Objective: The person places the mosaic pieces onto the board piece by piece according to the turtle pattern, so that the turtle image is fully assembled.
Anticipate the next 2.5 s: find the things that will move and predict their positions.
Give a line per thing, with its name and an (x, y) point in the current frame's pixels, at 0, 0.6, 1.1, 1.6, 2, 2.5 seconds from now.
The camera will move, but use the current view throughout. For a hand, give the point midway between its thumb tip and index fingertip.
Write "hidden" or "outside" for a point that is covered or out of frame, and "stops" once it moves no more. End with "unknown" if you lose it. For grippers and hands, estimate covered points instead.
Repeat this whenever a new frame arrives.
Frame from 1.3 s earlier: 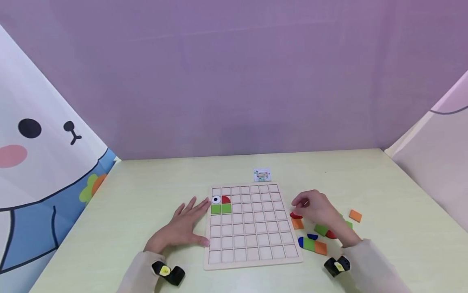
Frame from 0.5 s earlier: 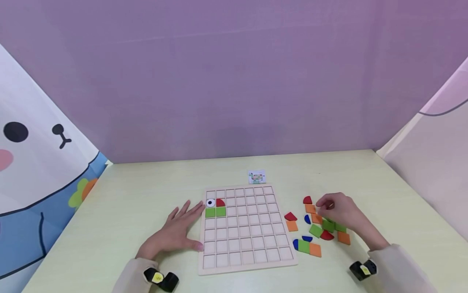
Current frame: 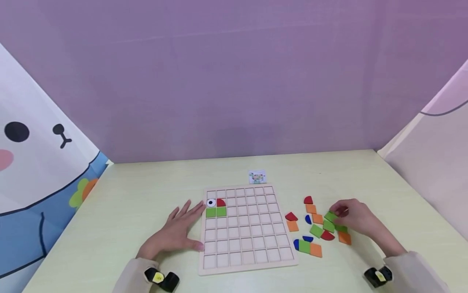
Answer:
green square tile: (331, 216) (327, 218) (323, 215) (306, 208) (290, 205) (271, 205)
right hand: (331, 218) (326, 219) (323, 214) (306, 208) (289, 204) (270, 202)

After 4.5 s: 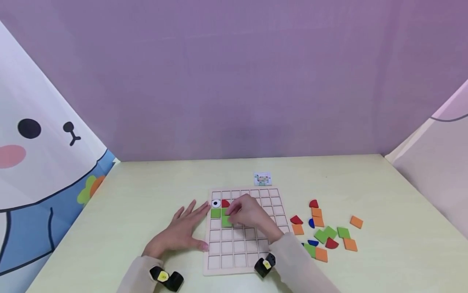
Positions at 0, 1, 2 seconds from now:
right hand: (226, 219) (225, 221) (237, 215)

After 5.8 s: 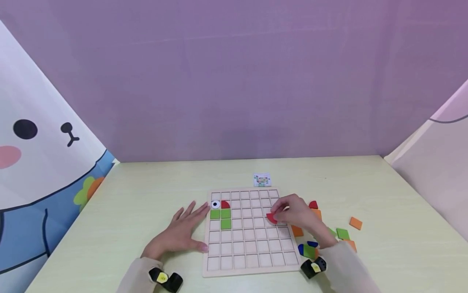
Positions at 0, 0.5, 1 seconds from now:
red quarter-circle tile: (271, 218) (256, 221) (244, 225)
right hand: (271, 215) (255, 219) (243, 223)

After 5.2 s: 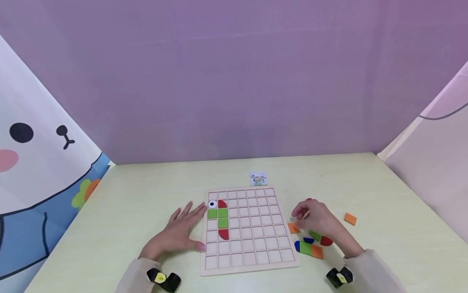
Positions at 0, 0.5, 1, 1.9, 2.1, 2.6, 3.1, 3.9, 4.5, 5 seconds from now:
orange square tile: (294, 228) (294, 228) (294, 228) (287, 218) (279, 217) (263, 215) (249, 215) (236, 212) stops
right hand: (292, 222) (291, 230) (291, 229) (284, 220) (277, 217) (262, 214) (248, 213) (235, 210) stops

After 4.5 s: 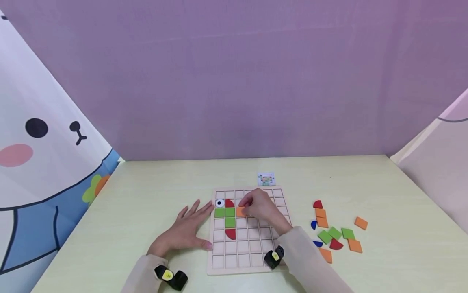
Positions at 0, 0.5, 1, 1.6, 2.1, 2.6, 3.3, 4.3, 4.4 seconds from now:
orange square tile: (241, 212) (241, 212) (240, 212) (240, 212) (240, 212) (241, 214) (241, 221) stops
right hand: (239, 210) (239, 210) (239, 211) (238, 213) (239, 213) (240, 212) (239, 220) (246, 217) (250, 217)

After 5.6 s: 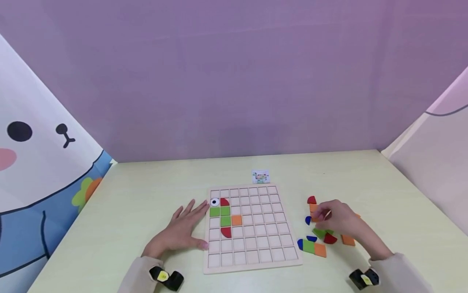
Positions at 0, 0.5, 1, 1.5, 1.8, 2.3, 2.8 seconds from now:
orange square tile: (320, 250) (320, 250) (320, 250) (321, 251) (319, 248) (304, 234) (275, 227)
right hand: (313, 224) (328, 238) (320, 252) (320, 253) (320, 248) (302, 235) (274, 226)

